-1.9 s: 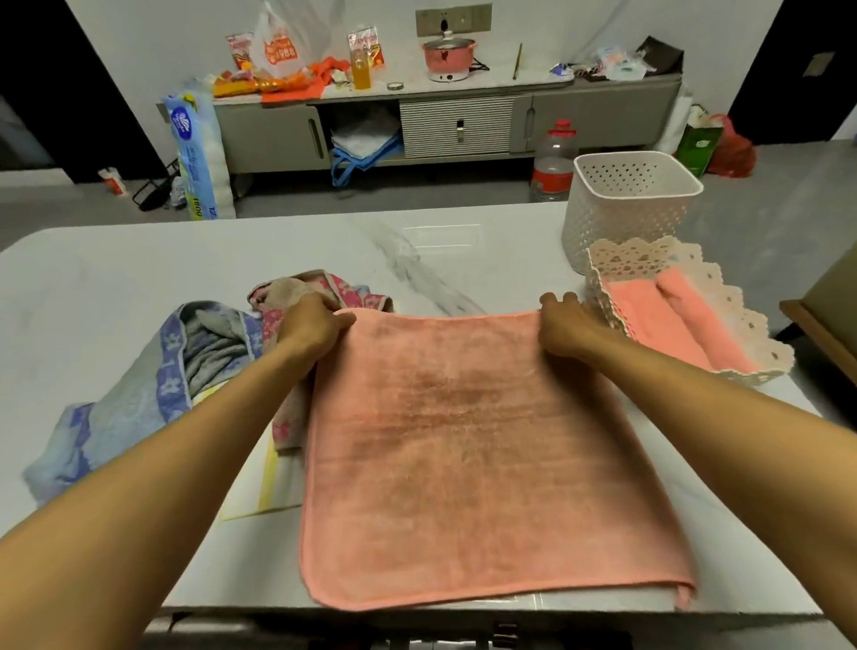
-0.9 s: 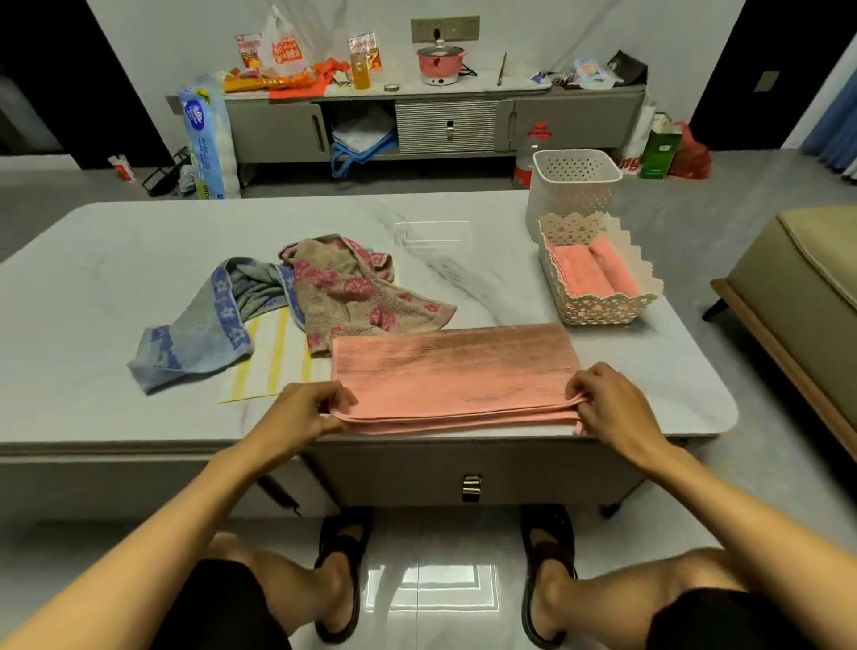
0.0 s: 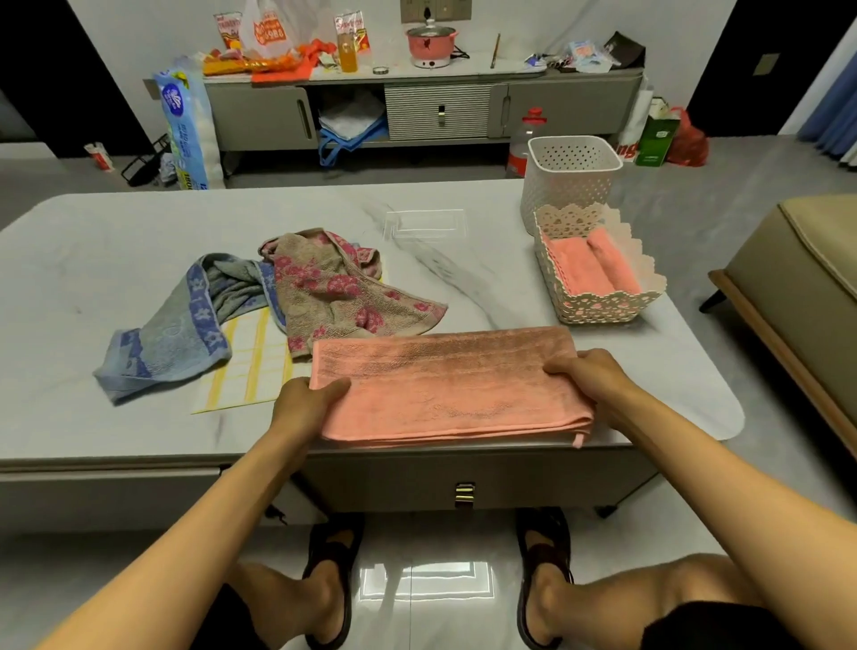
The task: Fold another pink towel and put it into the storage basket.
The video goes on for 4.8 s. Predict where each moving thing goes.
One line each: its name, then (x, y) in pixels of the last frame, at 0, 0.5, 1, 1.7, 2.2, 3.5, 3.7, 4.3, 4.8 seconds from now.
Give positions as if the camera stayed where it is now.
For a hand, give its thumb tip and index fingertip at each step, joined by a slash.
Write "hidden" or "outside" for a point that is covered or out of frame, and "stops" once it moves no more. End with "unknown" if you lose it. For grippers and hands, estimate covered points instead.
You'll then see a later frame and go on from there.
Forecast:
pink towel: (450, 386) (542, 393) (535, 393) (556, 389) (477, 396) (465, 395) (467, 394) (474, 387) (481, 315)
left hand: (348, 378)/(336, 381) (484, 356)/(467, 315) (488, 369)/(465, 333) (550, 417)/(537, 337) (416, 348)/(426, 350) (453, 360)/(440, 329) (453, 361)/(439, 328) (452, 362)/(430, 315) (445, 319)/(439, 296)
right hand: (543, 366)/(550, 373) (611, 361)/(621, 325) (588, 368)/(605, 338) (646, 342)/(655, 350) (438, 348)/(449, 343) (473, 362)/(489, 328) (471, 364)/(491, 328) (485, 336)/(482, 335) (541, 309)/(503, 272)

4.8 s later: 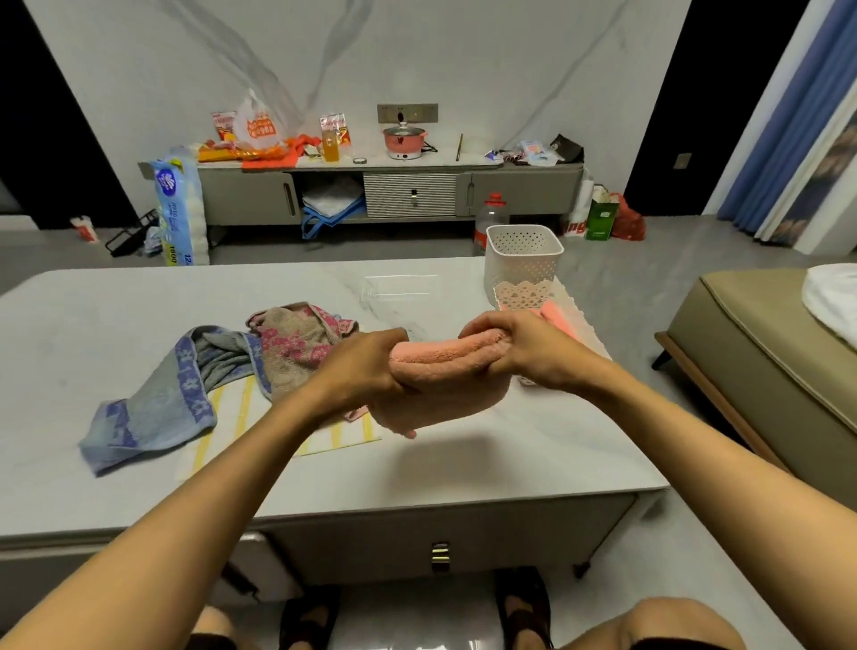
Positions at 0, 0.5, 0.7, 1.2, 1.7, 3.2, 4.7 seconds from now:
pink towel: (445, 381) (450, 391) (473, 423) (449, 367) (473, 379) (544, 334) (498, 337)
scalloped lace-pattern basket: (538, 306) (538, 306) (538, 306) (538, 306) (538, 306) (538, 306) (504, 341)
left hand: (415, 385)/(410, 366) (430, 383)/(427, 351) (426, 363)/(408, 343) (443, 351)/(439, 353) (440, 361)/(442, 363) (536, 315)/(523, 294) (455, 327)/(460, 349)
right hand: (492, 375)/(462, 345) (483, 386)/(485, 370) (476, 384)/(500, 373) (465, 363)/(458, 349) (521, 371)/(519, 343) (549, 321)/(548, 296) (526, 322)/(520, 342)

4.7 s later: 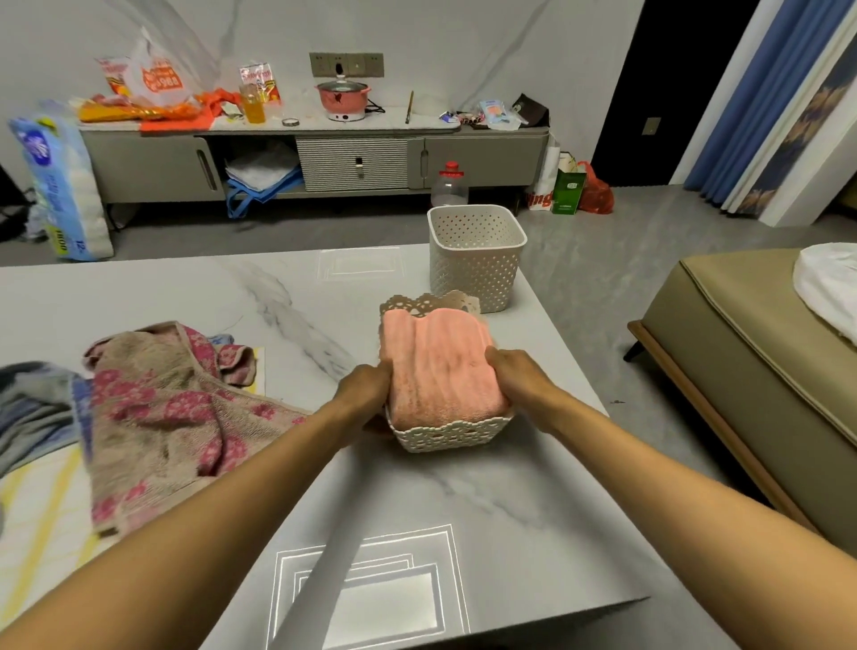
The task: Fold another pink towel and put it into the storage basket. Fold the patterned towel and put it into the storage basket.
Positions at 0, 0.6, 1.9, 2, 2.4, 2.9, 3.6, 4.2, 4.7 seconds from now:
pink towel: (442, 365) (353, 338) (437, 276) (448, 273) (460, 271) stops
scalloped lace-pattern basket: (443, 382) (348, 348) (436, 290) (447, 286) (457, 282) stops
tall white perforated basket: (475, 255) (457, 254) (514, 383) (510, 376) (504, 367) (503, 367) (515, 361) stops
beige and pink patterned towel: (174, 413) (174, 413) (174, 413) (174, 413) (174, 413) (174, 413) (189, 416) (187, 416) (97, 333)
left hand: (378, 359)/(387, 387) (290, 340)/(298, 359) (405, 313)/(411, 323) (417, 310)/(422, 320) (436, 307)/(439, 319) (410, 310)/(412, 318) (86, 403)/(86, 387) (107, 306)/(95, 312) outside
right hand: (477, 347)/(470, 369) (462, 258)/(458, 250) (564, 315)/(550, 314) (556, 308)/(544, 310) (557, 304)/(546, 305) (529, 312)/(533, 286) (228, 423)/(239, 398) (175, 358)/(191, 369) (93, 92)/outside

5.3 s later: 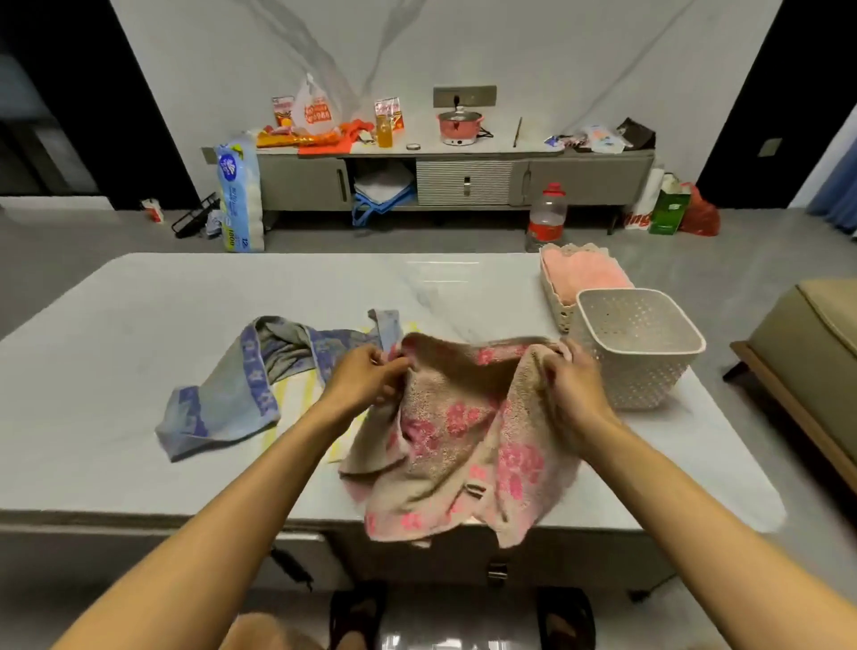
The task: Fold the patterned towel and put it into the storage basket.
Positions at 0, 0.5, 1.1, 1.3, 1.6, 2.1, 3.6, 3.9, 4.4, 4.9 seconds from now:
beige and pink patterned towel: (462, 432) (464, 440) (467, 436) (456, 438) (447, 440) (449, 442) (456, 445) (457, 441) (446, 402) (486, 447)
left hand: (412, 364)/(396, 376) (418, 450)/(409, 415) (417, 377)/(426, 379) (428, 385)/(434, 388) (438, 394)/(441, 395) (442, 399)/(448, 398) (450, 426)/(459, 410) (458, 420)/(453, 411) (392, 260)/(401, 266) (324, 231)/(343, 246)
right hand: (542, 358)/(539, 347) (551, 436)/(555, 416) (522, 396)/(536, 367) (469, 402)/(483, 368) (453, 405)/(458, 404) (456, 412)/(454, 413) (451, 424)/(451, 404) (456, 413)/(457, 412) (541, 343)/(582, 388) (657, 355)/(671, 377)

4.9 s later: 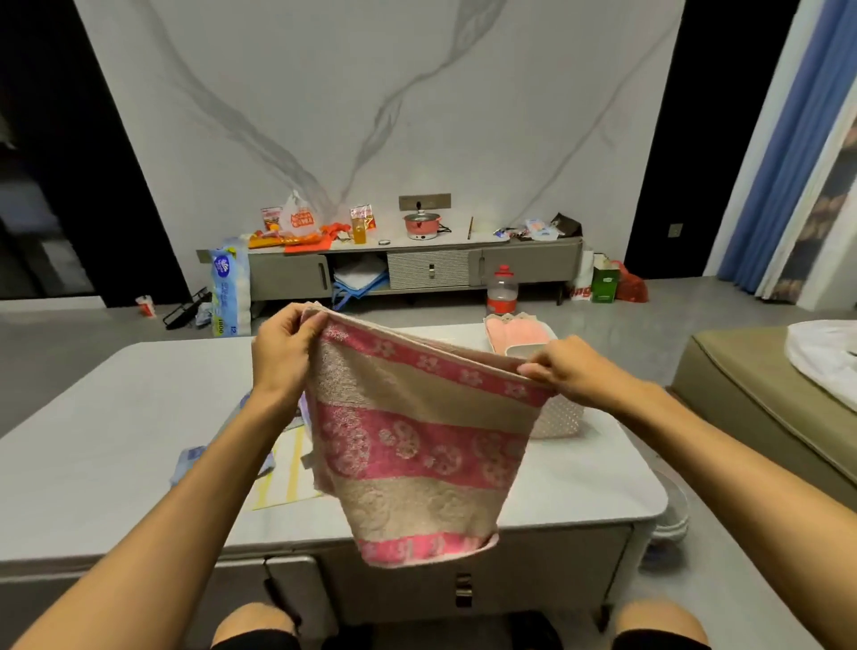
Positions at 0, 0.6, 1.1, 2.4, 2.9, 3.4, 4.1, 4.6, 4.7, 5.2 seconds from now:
beige and pink patterned towel: (422, 440) (415, 414) (430, 403) (417, 411) (418, 453) (416, 454) (422, 483) stops
left hand: (318, 310)/(328, 318) (287, 307)/(291, 319) (301, 306)/(302, 320) (298, 344)/(303, 342) (312, 370)/(318, 365) (333, 403)/(337, 396) (336, 527)/(342, 522) (364, 507)/(350, 515) (379, 477)/(371, 478) (375, 473)/(358, 458)
right hand: (519, 372)/(532, 386) (522, 335)/(537, 343) (532, 315)/(534, 317) (548, 332)/(544, 334) (498, 352)/(495, 353) (471, 380)/(471, 388) (510, 479)/(497, 473) (505, 482)/(501, 479) (473, 468)/(473, 461) (473, 461)/(485, 438)

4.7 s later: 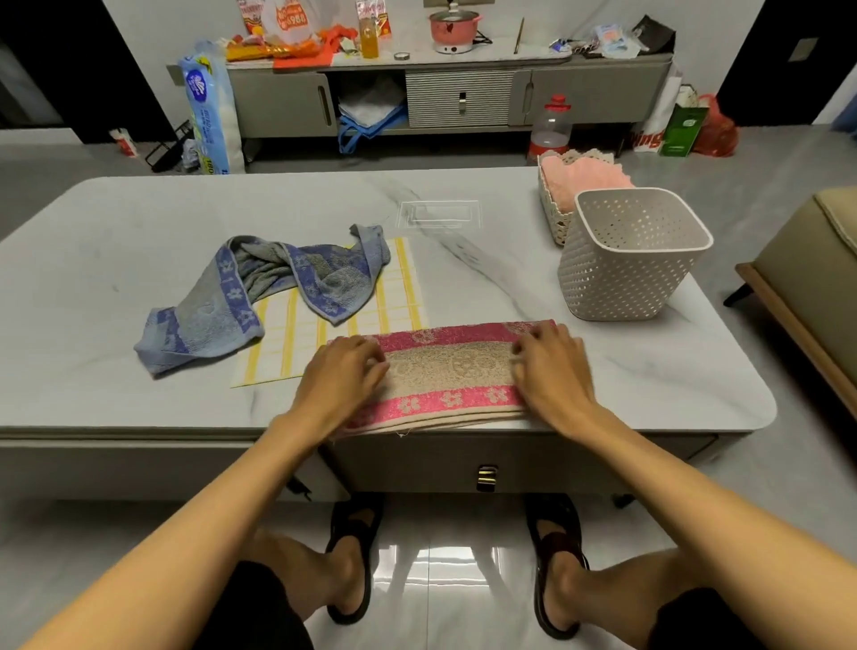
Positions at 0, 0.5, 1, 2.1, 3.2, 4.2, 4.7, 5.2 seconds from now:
beige and pink patterned towel: (445, 374) (449, 377) (466, 359) (427, 352) (414, 361) (441, 283) (495, 362) (498, 344)
left hand: (392, 361)/(382, 360) (387, 353)/(366, 332) (374, 314)/(361, 309) (387, 316)/(389, 316) (405, 338)/(398, 309) (403, 278)/(395, 260) (438, 340)/(429, 319) (465, 357)/(443, 325)
right hand: (519, 356)/(519, 347) (516, 345)/(533, 317) (559, 325)/(567, 342) (427, 289)/(440, 289) (416, 347)/(423, 311) (490, 275)/(489, 257) (561, 371)/(562, 357) (513, 328)/(507, 329)

